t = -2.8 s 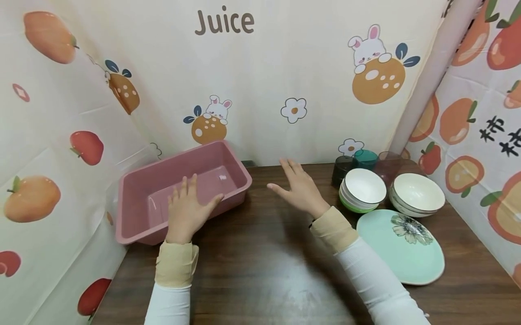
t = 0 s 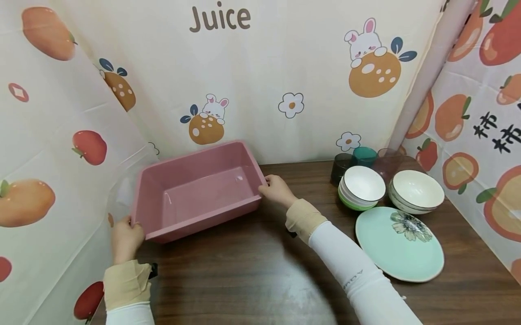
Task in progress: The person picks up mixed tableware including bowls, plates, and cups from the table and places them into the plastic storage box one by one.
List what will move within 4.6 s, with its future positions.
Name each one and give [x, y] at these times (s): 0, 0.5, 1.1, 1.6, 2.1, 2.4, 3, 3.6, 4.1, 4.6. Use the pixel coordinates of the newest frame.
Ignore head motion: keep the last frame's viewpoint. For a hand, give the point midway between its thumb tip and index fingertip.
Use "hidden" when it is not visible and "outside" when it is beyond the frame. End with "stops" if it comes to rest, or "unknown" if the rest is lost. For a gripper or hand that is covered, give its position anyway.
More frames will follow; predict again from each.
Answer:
pink plastic storage box: [199, 191] [210, 191] [223, 190] [234, 191] [248, 194] [255, 196] [263, 198] stops
left hand: [130, 222] [143, 218] [155, 212] [164, 209] [177, 208] [183, 207] [190, 210] stops
right hand: [262, 187] [273, 190] [286, 189] [297, 194] [312, 201] [320, 204] [329, 209] [329, 210] [338, 203] [387, 194]

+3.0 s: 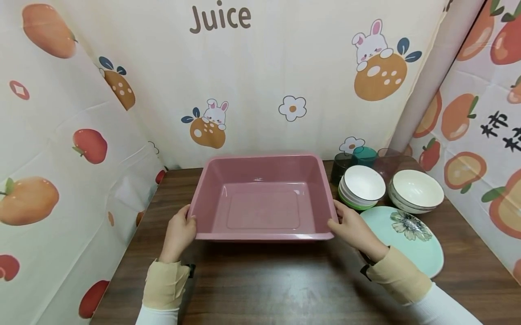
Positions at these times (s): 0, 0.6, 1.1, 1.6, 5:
right hand: [329, 211] [330, 212] [339, 205] [388, 197] [433, 234]

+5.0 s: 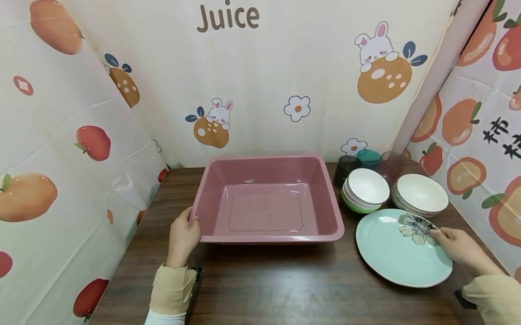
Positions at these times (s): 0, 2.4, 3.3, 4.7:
mint green flower plate: [404, 247] [368, 201] [327, 184] [294, 187]
left hand: [193, 213] [192, 213] [192, 212] [218, 167]
right hand: [436, 236] [397, 189] [355, 173] [323, 177]

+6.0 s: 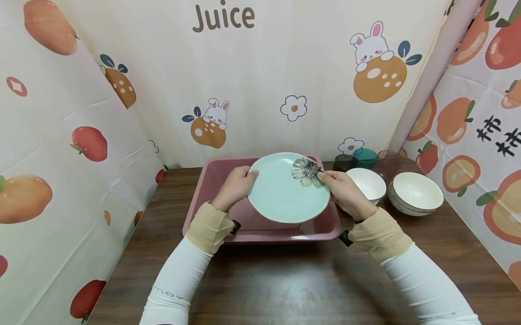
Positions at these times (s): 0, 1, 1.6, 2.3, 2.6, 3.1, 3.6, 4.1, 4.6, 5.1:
mint green flower plate: [288, 188] [276, 187] [276, 196] [279, 204] [281, 208] [284, 212] stops
left hand: [257, 176] [248, 174] [252, 180] [257, 189] [261, 193] [265, 196] [261, 205] [257, 211] stops
right hand: [318, 177] [331, 185] [325, 195] [326, 197] stops

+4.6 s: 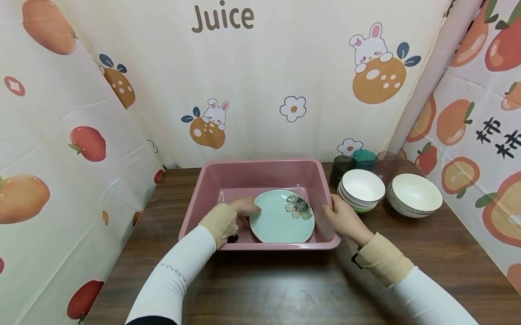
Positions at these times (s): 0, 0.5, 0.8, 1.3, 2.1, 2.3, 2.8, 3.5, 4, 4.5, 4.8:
left hand: [259, 214] [258, 215] [255, 211] [259, 186] [192, 171] [176, 184] [195, 214] stops
right hand: [326, 202] [326, 202] [326, 202] [327, 202] [327, 201] [327, 201] [327, 201] [326, 201] [341, 188] [389, 169] [418, 167]

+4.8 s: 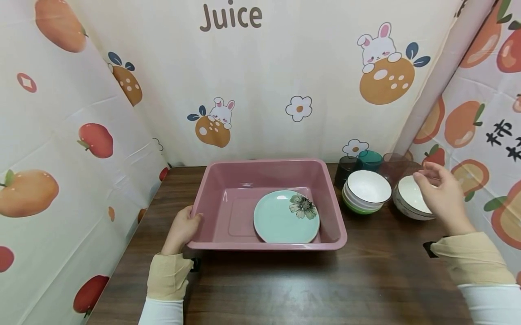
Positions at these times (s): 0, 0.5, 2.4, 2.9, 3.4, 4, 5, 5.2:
large cream bowl with dark rim: [418, 196] [418, 196] [422, 196] [426, 194] [430, 191] [419, 175] [365, 170] [353, 172]
right hand: [426, 169] [451, 178] [455, 199] unknown

